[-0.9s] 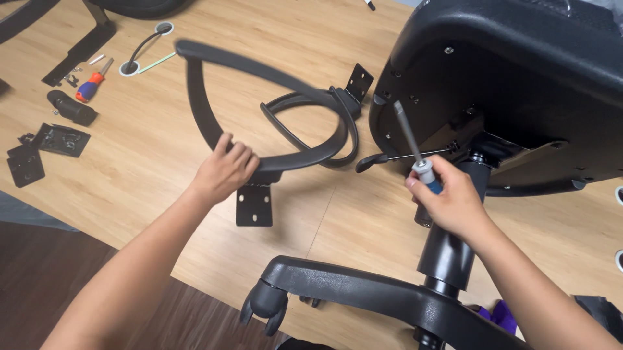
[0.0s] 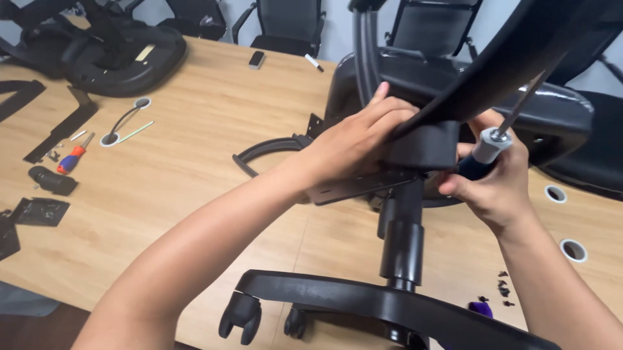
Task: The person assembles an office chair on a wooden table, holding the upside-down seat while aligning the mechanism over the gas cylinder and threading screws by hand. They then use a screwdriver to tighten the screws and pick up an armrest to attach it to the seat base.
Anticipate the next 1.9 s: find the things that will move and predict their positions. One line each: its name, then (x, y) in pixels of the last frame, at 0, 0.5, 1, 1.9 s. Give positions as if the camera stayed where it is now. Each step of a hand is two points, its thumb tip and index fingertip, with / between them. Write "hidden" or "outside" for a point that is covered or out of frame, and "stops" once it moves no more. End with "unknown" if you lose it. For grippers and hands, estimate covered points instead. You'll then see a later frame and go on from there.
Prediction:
black loop armrest with metal mounting plate: (443, 112) outside outside (572, 164)
blue and gray screwdriver: (493, 143) outside outside (565, 206)
left hand: (382, 160)/(418, 121) (580, 212)/outside (558, 205)/(566, 188) (479, 196)/(482, 186)
right hand: (435, 185)/(452, 106) (601, 197)/outside outside (527, 207)/(541, 196)

